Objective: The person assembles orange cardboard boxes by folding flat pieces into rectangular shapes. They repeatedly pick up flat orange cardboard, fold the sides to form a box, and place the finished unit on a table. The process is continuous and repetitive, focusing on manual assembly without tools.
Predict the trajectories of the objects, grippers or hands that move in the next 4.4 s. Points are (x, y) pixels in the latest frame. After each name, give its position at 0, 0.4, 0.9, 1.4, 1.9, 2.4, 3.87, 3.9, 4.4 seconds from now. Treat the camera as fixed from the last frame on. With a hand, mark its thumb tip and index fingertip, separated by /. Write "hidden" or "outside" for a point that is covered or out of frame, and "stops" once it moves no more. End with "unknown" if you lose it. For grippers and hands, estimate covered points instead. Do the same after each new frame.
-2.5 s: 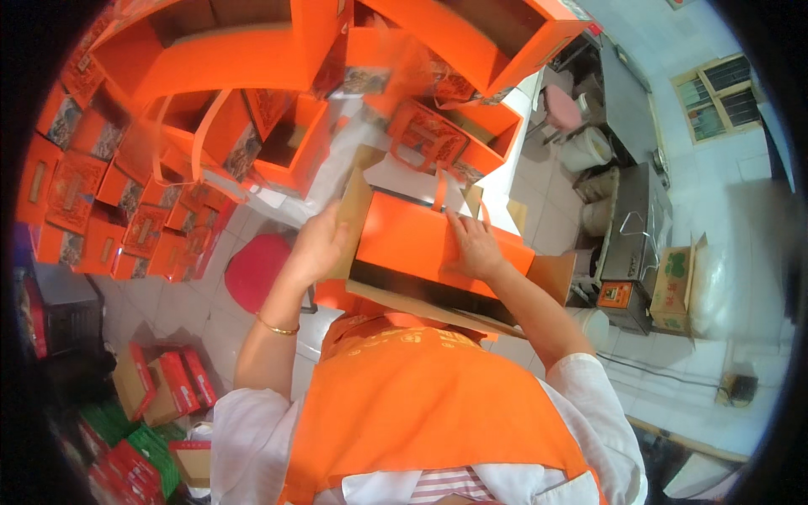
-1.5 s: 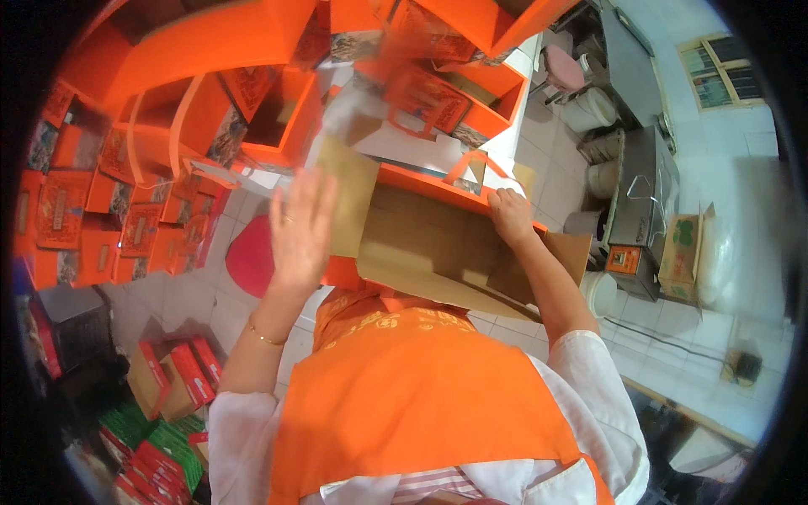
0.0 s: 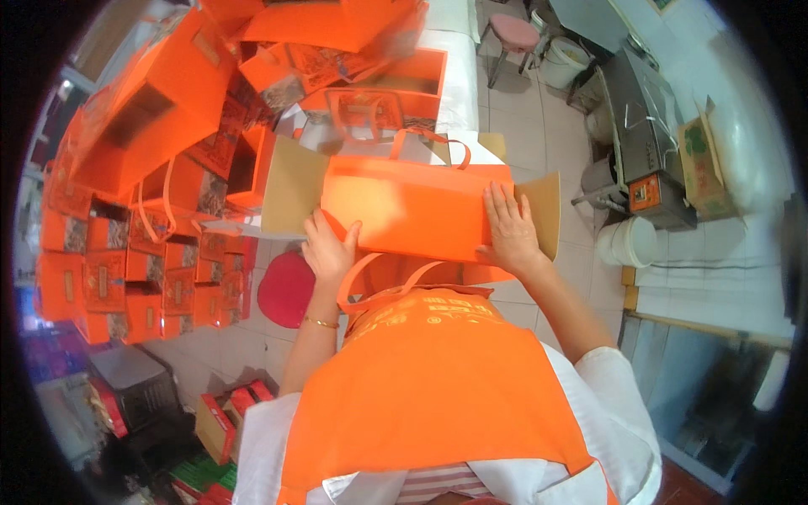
orange cardboard gift box with handles: (414, 212) (420, 218) (424, 224) (424, 242) (425, 234) (431, 228) (416, 209) stops
left hand: (357, 224)/(316, 206) (357, 233)/(315, 215) (344, 263)/(328, 234) (378, 286)/(394, 262) (384, 285)/(383, 281) (359, 278)/(359, 279) (378, 291)/(390, 275) (374, 291)/(385, 275) (418, 260)/(416, 243)
right hand: (485, 245)/(490, 192) (463, 268)/(475, 213) (471, 279)/(470, 218) (460, 286)/(457, 258) (473, 277)/(476, 271) (500, 267)/(499, 267) (464, 241)/(466, 232) stops

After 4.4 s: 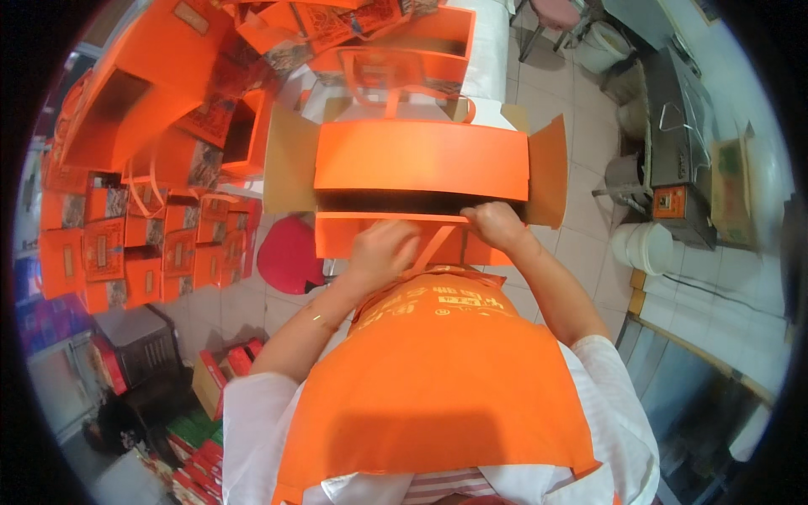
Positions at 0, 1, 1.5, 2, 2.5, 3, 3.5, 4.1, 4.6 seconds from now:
left hand: (416, 248)/(416, 229) (447, 227)/(445, 218) (456, 137)/(479, 119) (467, 136)/(478, 119) (461, 131)/(472, 120) (460, 130)/(469, 120) (454, 249)/(454, 244) (447, 240)/(454, 239) (483, 177)/(489, 161)
right hand: (469, 226)/(471, 217) (482, 223)/(478, 215) (487, 230)/(481, 221) (529, 191)/(561, 156) (486, 194)/(531, 146) (485, 196)/(531, 148) (503, 184)/(528, 170) (516, 186)/(520, 172) (520, 199)/(527, 191)

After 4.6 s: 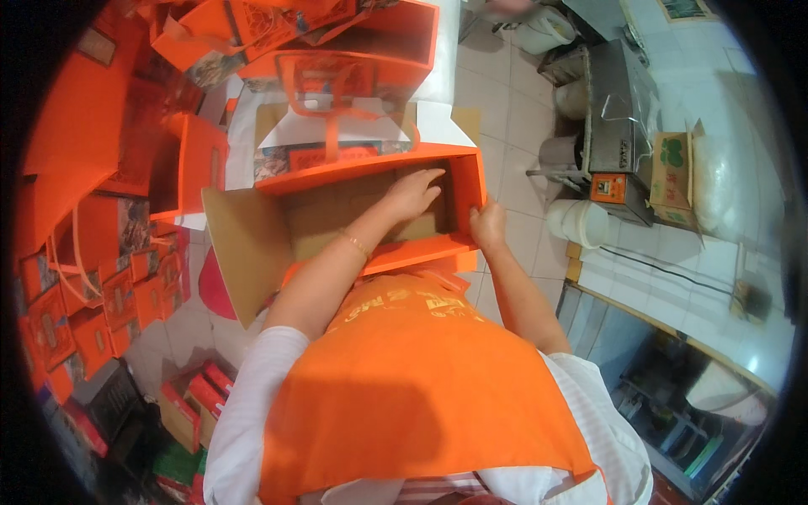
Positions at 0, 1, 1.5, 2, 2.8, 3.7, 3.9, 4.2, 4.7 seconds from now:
left hand: (438, 195)/(442, 176) (452, 248)/(448, 246) (409, 194)/(413, 166) (299, 207)/(283, 173) (324, 241)/(312, 203) (291, 180)/(288, 138) (276, 178)/(281, 138) (273, 224)/(262, 197) (270, 213)/(261, 198)
right hand: (471, 209)/(477, 200) (477, 225)/(474, 208) (423, 188)/(421, 151) (312, 162)/(320, 156) (326, 160)/(326, 154) (365, 271)/(364, 264) (366, 272)/(368, 264) (362, 273)/(362, 266) (344, 282)/(321, 262)

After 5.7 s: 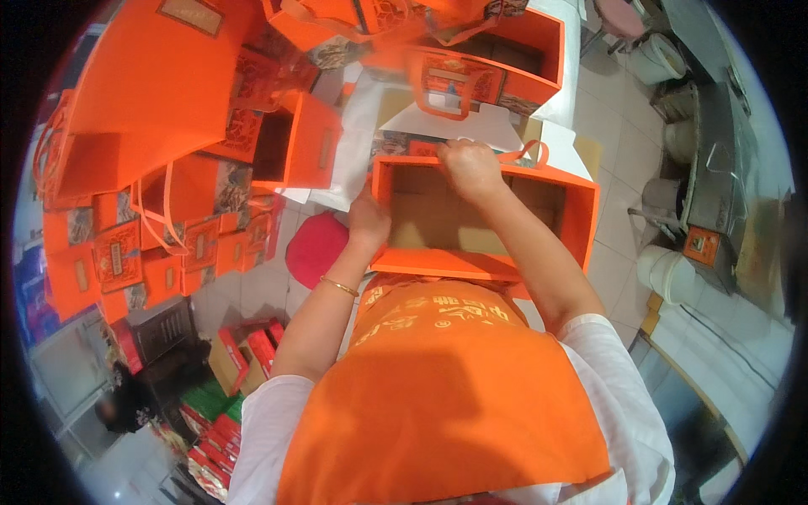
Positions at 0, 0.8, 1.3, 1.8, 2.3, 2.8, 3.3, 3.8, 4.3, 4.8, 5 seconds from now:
orange cardboard gift box with handles: (482, 215) (481, 226) (482, 223) (483, 220) (479, 221) (488, 219) (484, 210) (493, 200) (479, 236) (475, 230) (481, 228)
left hand: (383, 200)/(376, 173) (384, 215)/(376, 182) (387, 223)/(375, 198) (383, 219)/(375, 201) (378, 212)/(373, 198) (390, 219)/(378, 191) (384, 213)/(375, 182) (369, 251)/(365, 233) (379, 239)/(363, 212) (348, 261)/(370, 247) (332, 265)/(352, 246)
right hand: (449, 165)/(448, 160) (426, 218)/(409, 201) (390, 212)/(381, 186) (395, 255)/(384, 243) (423, 254)/(425, 247) (579, 246)/(583, 235) (576, 246)/(577, 238) (599, 270)/(597, 265) (581, 278)/(596, 256) (548, 305)/(551, 291) (580, 268)/(586, 266)

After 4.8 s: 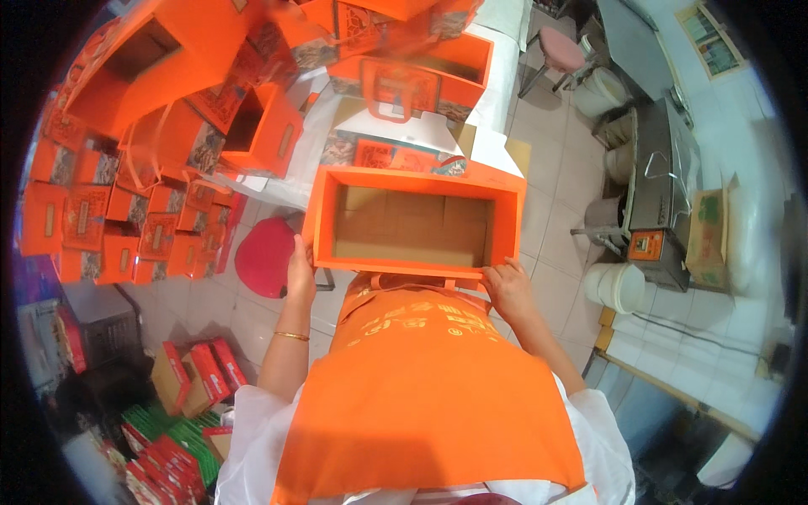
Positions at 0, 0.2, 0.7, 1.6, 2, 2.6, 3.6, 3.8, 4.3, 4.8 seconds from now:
orange cardboard gift box with handles: (414, 225) (418, 215) (469, 178) (534, 64) hidden hidden hidden hidden hidden hidden
orange cardboard gift box with handles: (417, 154) (417, 154) (417, 154) (417, 154) (417, 154) (417, 154) (417, 154) (417, 154) (388, 259) (398, 234)
left hand: (294, 234)/(315, 230) (279, 234)/(299, 225) (366, 248)/(373, 239) (328, 268)/(370, 192) (305, 246)/(329, 214) (228, 250)/(240, 233) (279, 258)/(286, 247) (308, 257)/(306, 247) (303, 254)/(307, 254) (297, 308)/(296, 297)
right hand: (486, 282)/(488, 267) (512, 238)/(519, 238) (569, 214)/(564, 223) (657, 224)/(653, 217) unknown

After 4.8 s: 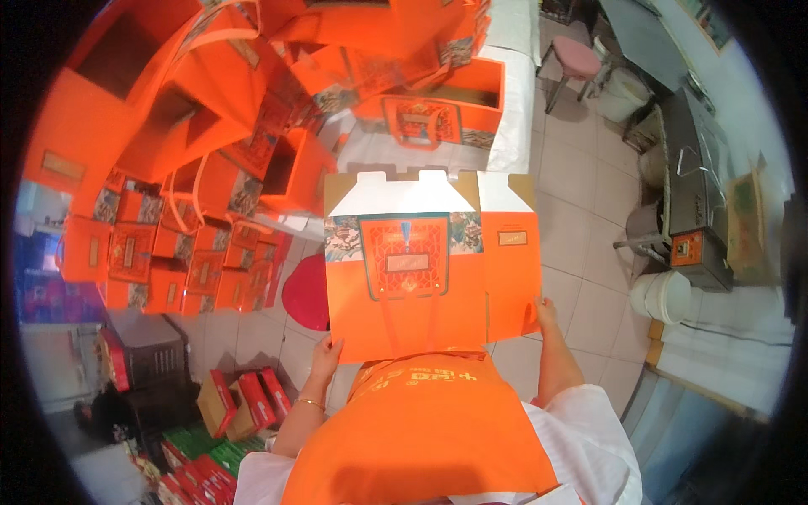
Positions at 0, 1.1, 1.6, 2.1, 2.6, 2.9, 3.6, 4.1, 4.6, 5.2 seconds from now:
orange cardboard gift box with handles: (429, 265) (438, 281) (416, 321) (442, 300) (381, 282) (404, 253) (444, 215) (443, 218) (451, 210) (470, 210)
left hand: (342, 341)/(341, 330) (278, 308)/(277, 293) (286, 291)/(278, 274) (330, 302)/(318, 283) (259, 289)/(255, 274) (278, 259)/(297, 238) (355, 255)/(345, 231) (357, 238)/(339, 207) (381, 235)/(372, 191) (378, 235)/(377, 192)
right hand: (534, 295)/(543, 298) (646, 298)/(636, 282) (674, 216)/(671, 169) (567, 245)/(552, 238) (567, 214)/(561, 210) (537, 209)/(544, 204) (460, 180)/(444, 158) (464, 216)/(423, 191) (467, 209)/(439, 193) (665, 193)/(663, 179)

